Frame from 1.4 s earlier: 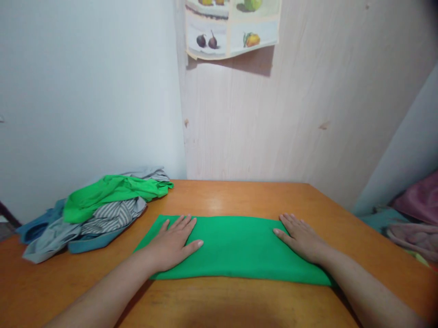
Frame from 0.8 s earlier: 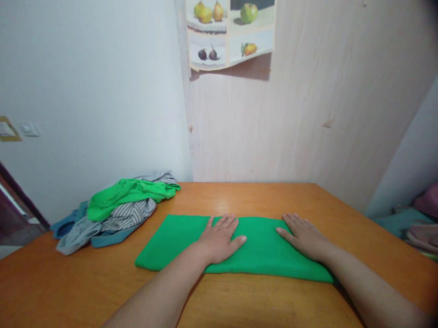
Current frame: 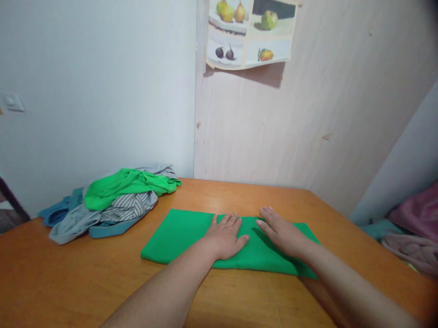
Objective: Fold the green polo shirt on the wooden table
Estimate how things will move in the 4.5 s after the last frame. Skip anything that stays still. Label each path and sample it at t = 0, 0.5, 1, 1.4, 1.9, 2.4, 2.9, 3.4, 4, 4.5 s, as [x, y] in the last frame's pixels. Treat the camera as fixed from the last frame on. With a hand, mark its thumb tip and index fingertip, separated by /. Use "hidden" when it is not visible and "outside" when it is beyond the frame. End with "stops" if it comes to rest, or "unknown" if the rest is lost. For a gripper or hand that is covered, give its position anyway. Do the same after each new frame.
right hand: [257, 225]/[259, 211] [240, 233]/[243, 221] [270, 239]/[273, 223] [282, 233]/[287, 221] [289, 240]/[293, 227] [272, 240]/[280, 228] [247, 257]/[249, 235] [244, 232]/[245, 220] [243, 237]/[245, 222] [240, 238]/[244, 222]

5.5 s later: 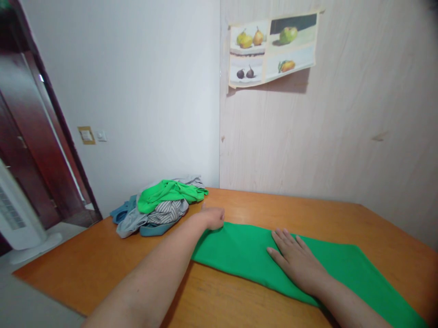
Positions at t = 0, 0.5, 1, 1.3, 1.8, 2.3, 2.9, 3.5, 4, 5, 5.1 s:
left hand: [221, 224]/[221, 223] [214, 216]/[210, 213] [229, 237]/[224, 224] [211, 222]/[206, 214] [229, 243]/[227, 225] [209, 234]/[209, 222] [184, 264]/[192, 260] [216, 253]/[219, 250] [272, 279]/[266, 246] [271, 253]/[264, 233] [270, 253]/[264, 234]

